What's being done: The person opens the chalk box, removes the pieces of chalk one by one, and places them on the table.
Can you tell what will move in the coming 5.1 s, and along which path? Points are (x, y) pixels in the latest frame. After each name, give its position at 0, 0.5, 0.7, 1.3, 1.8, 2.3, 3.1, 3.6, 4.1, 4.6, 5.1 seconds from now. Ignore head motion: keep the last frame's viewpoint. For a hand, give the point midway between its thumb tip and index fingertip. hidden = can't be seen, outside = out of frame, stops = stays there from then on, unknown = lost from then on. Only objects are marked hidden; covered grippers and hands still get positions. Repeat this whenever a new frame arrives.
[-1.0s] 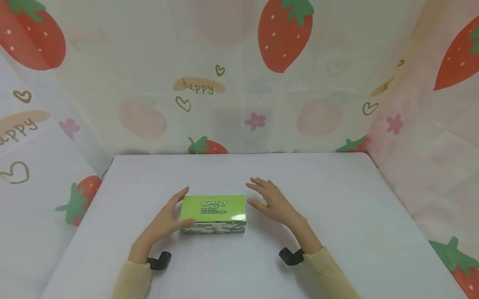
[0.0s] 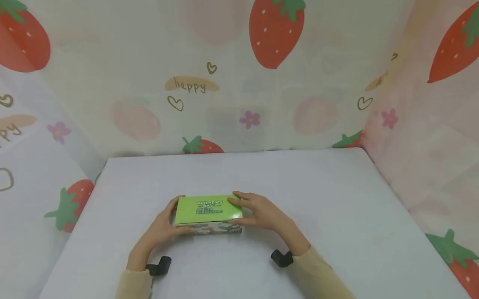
left hand: (190, 207) (189, 207) (190, 206) (190, 207) (188, 207) (189, 207) (189, 208) (190, 208) (188, 206) (188, 200) (171, 194)
right hand: (228, 207) (228, 206) (227, 204) (227, 197) (231, 180) (232, 181) (236, 186) (236, 190) stops

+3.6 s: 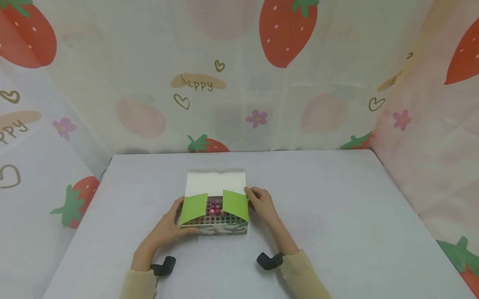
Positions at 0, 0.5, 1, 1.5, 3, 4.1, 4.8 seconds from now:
left hand: (195, 208) (193, 206) (194, 200) (177, 194) (202, 201) stops
right hand: (242, 190) (243, 192) (243, 192) (242, 192) (240, 190) (224, 197) (245, 192)

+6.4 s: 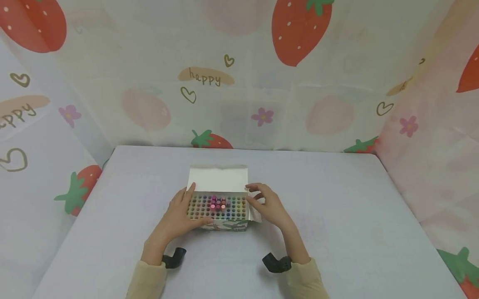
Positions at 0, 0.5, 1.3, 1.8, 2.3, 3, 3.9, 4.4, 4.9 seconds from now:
magenta chalk stick: hidden hidden hidden (213, 199) (212, 196) (231, 188) (286, 205) (290, 213) (283, 221)
right hand: (243, 190) (235, 190) (212, 195) (212, 193) (212, 187) (233, 176) (283, 188) (284, 195) (277, 203)

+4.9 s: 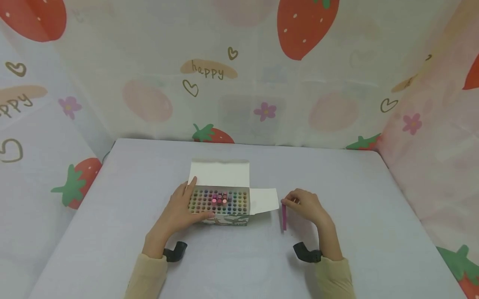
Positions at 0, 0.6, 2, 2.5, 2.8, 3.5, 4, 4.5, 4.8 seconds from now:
right hand: (278, 199) (276, 202) (277, 204) (276, 192) (278, 182) (240, 191) (219, 194) (213, 193) (212, 193)

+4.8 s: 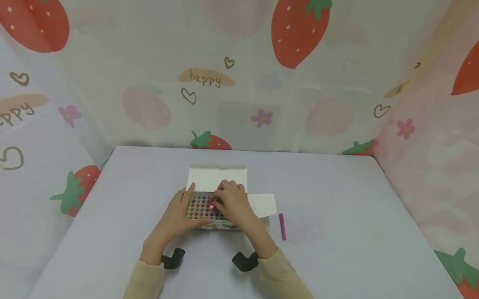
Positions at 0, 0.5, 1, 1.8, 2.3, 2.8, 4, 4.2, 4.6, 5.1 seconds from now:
magenta chalk stick: hidden hidden (211, 199) (217, 197) (242, 195) (266, 201) (289, 226) stops
right hand: (211, 198) (210, 198) (211, 196) (220, 189) (247, 187) (269, 191) (283, 208) stops

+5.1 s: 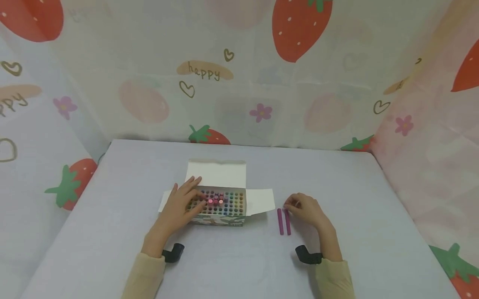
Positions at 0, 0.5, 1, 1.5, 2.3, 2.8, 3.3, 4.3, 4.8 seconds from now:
light pink chalk stick: (210, 202) (210, 202) (210, 202) (210, 202) (210, 202) (209, 198) (212, 197) (251, 194) (269, 197)
right hand: (279, 203) (276, 190) (254, 184) (226, 192) (210, 198) (208, 193) (212, 188) (251, 184) (269, 186)

